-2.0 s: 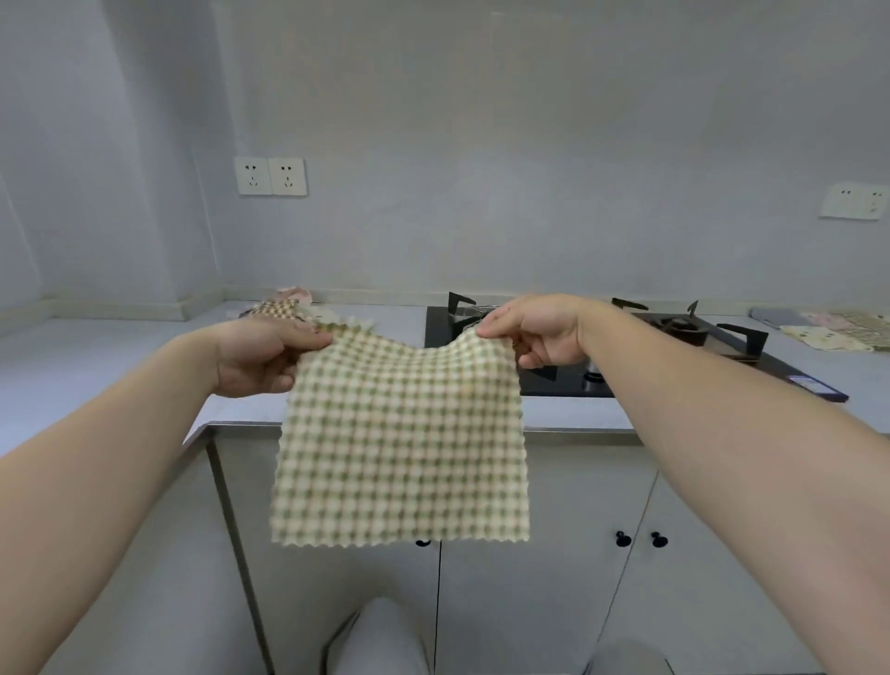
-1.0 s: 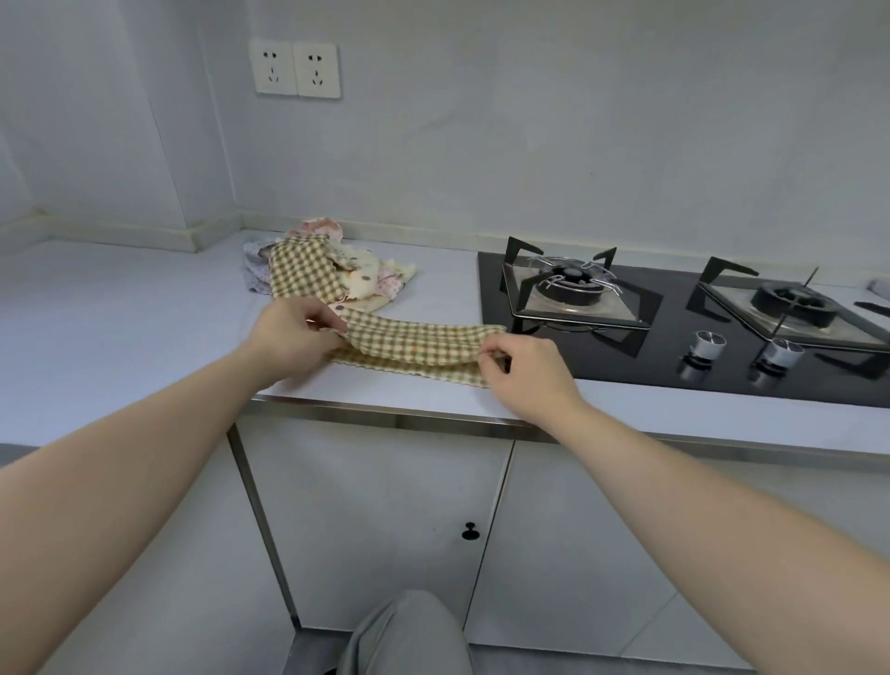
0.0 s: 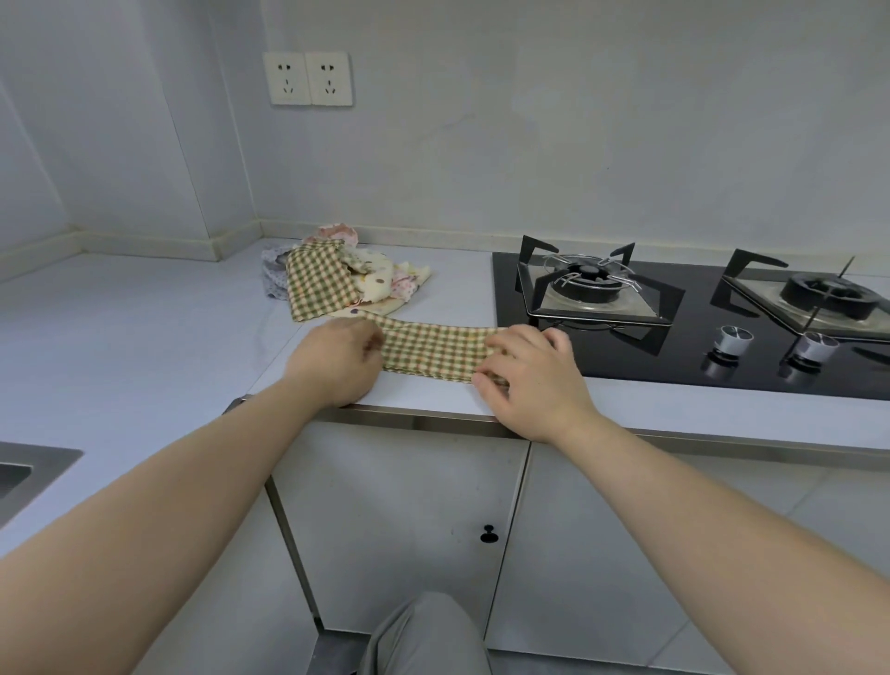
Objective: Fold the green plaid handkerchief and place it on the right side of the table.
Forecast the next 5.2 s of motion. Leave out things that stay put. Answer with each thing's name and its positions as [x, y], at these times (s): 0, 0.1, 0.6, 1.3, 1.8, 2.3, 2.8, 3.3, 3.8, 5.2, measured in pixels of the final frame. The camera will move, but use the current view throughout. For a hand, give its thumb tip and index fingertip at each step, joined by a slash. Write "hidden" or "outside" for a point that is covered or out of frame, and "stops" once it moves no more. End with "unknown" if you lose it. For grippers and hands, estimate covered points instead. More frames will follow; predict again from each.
green plaid handkerchief: [432, 349] [436, 350] [418, 365] [408, 365] [416, 366] [407, 364] [423, 365] [432, 371] [448, 348] [436, 355]
left hand: [372, 345]/[377, 344] [391, 355]/[394, 353] [387, 327]/[381, 330] [375, 350]/[361, 330] [450, 352]/[429, 327] [454, 356]/[432, 329] [418, 333]/[421, 319] [495, 293]/[460, 334] [458, 319]/[460, 327] [417, 298]/[422, 297]
right hand: [481, 373]/[485, 377] [479, 372]/[483, 382] [453, 341]/[448, 339] [439, 351]/[462, 332] [512, 340]/[512, 345] [494, 342]/[492, 344] [480, 335]/[482, 313] [505, 339]/[485, 306] [528, 328]/[517, 309] [483, 332]/[489, 306]

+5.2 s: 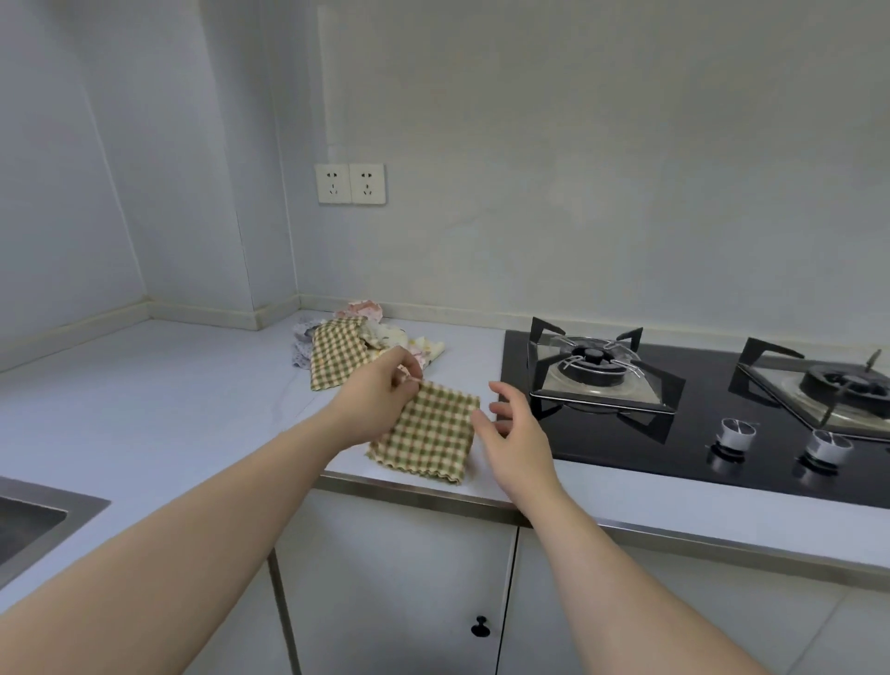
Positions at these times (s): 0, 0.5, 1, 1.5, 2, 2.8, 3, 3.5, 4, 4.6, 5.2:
green plaid handkerchief: [427, 431] [439, 441] [414, 472] [439, 431] [450, 438] [516, 465] [576, 450] [811, 373] outside outside outside
left hand: [413, 377]/[418, 377] [429, 365]/[441, 362] [411, 360]/[423, 340] [388, 349]/[378, 343] [391, 379]/[386, 369] [438, 387]/[458, 417] [515, 378]/[531, 403] [773, 298]/[787, 317] outside outside outside
right hand: [472, 412]/[480, 387] [492, 427]/[500, 423] [424, 468]/[480, 513] [511, 373]/[509, 373] [528, 341]/[514, 368] [596, 386]/[570, 422] [654, 392]/[628, 426] outside/[877, 351] outside outside outside

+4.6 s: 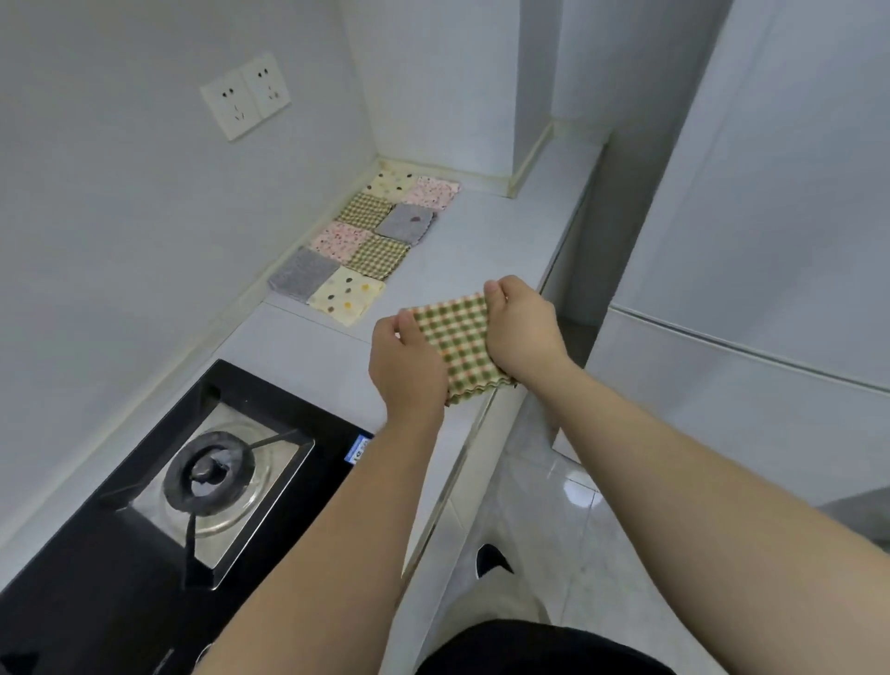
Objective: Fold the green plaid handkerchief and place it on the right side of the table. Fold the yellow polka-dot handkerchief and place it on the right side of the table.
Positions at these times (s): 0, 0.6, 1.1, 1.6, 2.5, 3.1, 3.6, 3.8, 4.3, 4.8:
green plaid handkerchief: [462, 347] [431, 316] [433, 292] [437, 251] [471, 204] [470, 201] [475, 203] [475, 203] [475, 203] hidden
left hand: [397, 309]/[416, 319] [389, 293]/[393, 304] [406, 287]/[392, 294] [445, 255]/[430, 243] [456, 215]/[459, 197] [449, 218]/[453, 216] [410, 265]/[417, 269] [396, 293]/[405, 295] [380, 478]/[393, 464] outside
right hand: [496, 278]/[491, 305] [444, 267]/[448, 287] [424, 255]/[430, 264] [450, 243]/[443, 244] [485, 209]/[469, 193] [480, 210]/[467, 203] [424, 246]/[417, 257] [406, 268]/[399, 280] [411, 413]/[404, 435] outside

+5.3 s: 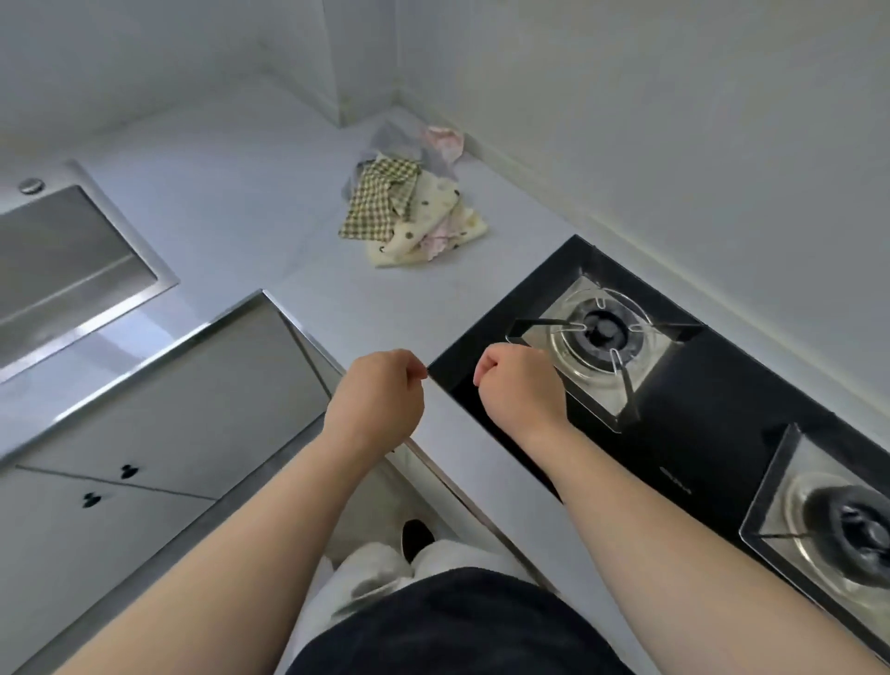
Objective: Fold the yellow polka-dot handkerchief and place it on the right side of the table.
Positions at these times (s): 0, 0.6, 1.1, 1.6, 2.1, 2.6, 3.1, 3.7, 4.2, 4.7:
green plaid handkerchief: [380, 196] [380, 196] [380, 196] [380, 196] [395, 206] [362, 268] [361, 280] [367, 291] [347, 288] [334, 291]
left hand: [403, 367]/[422, 364] [340, 224]/[356, 229] [329, 180]/[344, 181] [343, 175]/[364, 160] [360, 214]/[365, 200] [337, 269]/[328, 283] [322, 261]/[331, 245] [333, 261]/[338, 253] [312, 232]/[311, 230] [278, 233]/[282, 234]
right hand: [503, 376]/[479, 385] [404, 243]/[386, 249] [353, 197]/[347, 195] [358, 199]/[351, 197] [375, 247]/[374, 238] [352, 313]/[367, 287] [360, 287]/[382, 275] [361, 297]/[356, 282] [337, 271]/[346, 283] [354, 270]/[367, 284]

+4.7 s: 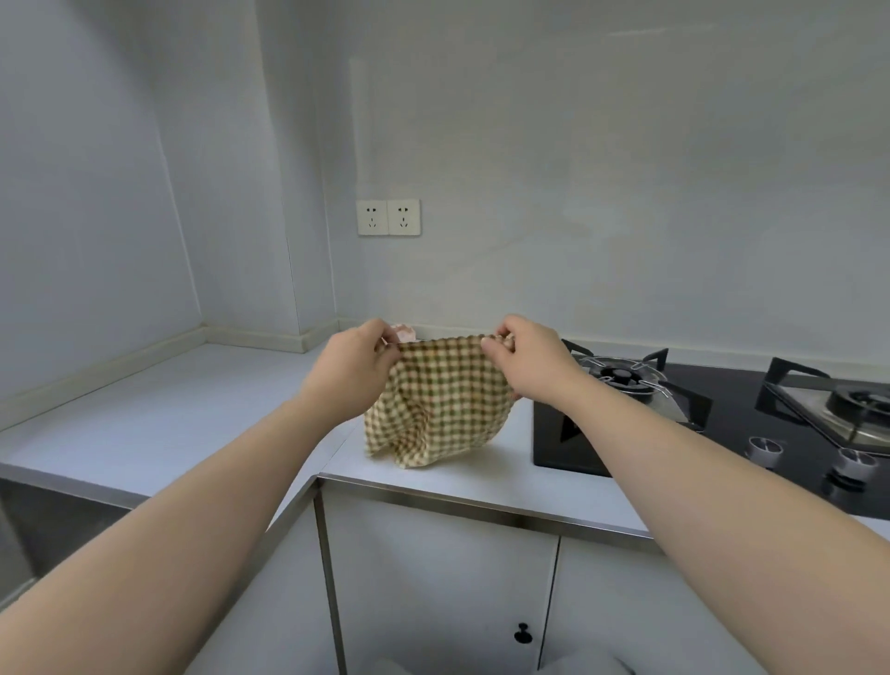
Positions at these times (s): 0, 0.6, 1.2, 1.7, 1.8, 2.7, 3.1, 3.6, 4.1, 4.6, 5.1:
green plaid handkerchief: [439, 398] [449, 405] [454, 450] [450, 450] [454, 448] [373, 419] stops
yellow polka-dot handkerchief: [420, 363] [420, 363] [420, 363] [413, 368] [406, 358] [470, 378] [473, 381] [428, 359] [293, 447] [300, 460] [321, 458]
left hand: [392, 345]/[393, 347] [387, 357]/[387, 358] [402, 414]/[407, 408] [403, 414]/[406, 396] [402, 408]/[402, 384] [441, 343]/[451, 343] [436, 317]/[425, 336] [357, 320]/[355, 322] [218, 457]/[232, 447] [230, 445]/[224, 444] [253, 439]/[256, 426]
right hand: [484, 336]/[496, 347] [492, 357]/[498, 352] [484, 416]/[472, 404] [445, 385]/[441, 382] [444, 357]/[441, 345] [504, 312]/[506, 324] [521, 303]/[517, 341] [470, 303]/[485, 322] [340, 438]/[357, 437] [351, 418]/[366, 429] [363, 422]/[368, 415]

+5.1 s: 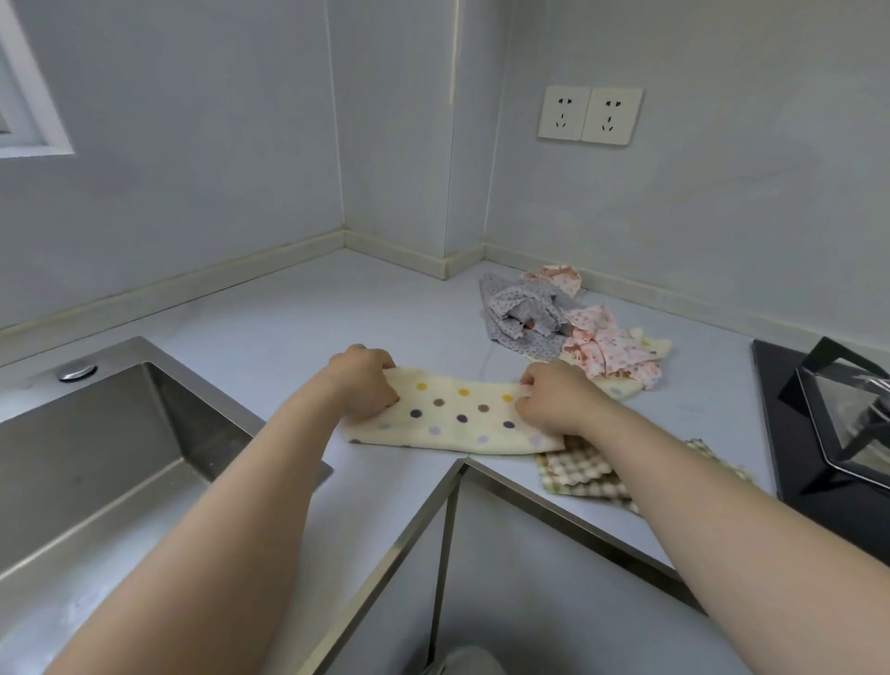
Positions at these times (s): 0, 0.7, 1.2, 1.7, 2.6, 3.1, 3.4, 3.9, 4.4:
yellow polka-dot handkerchief: [451, 413] [449, 399] [447, 389] [440, 350] [451, 322] [427, 396] [432, 396] [434, 399] [443, 397]
left hand: [390, 387]/[392, 368] [387, 343]/[389, 338] [378, 330]/[385, 326] [357, 296]/[360, 301] [379, 303]/[377, 305] [391, 386]/[382, 377] [428, 381]/[426, 353] [406, 379]/[391, 352] [465, 396]/[435, 357]
right hand: [520, 398]/[522, 386] [518, 375]/[512, 362] [521, 356]/[520, 353] [515, 323]/[537, 343] [541, 324]/[532, 322] [473, 393]/[489, 402] [446, 382]/[437, 351] [468, 378]/[488, 359] [501, 374]/[506, 368]

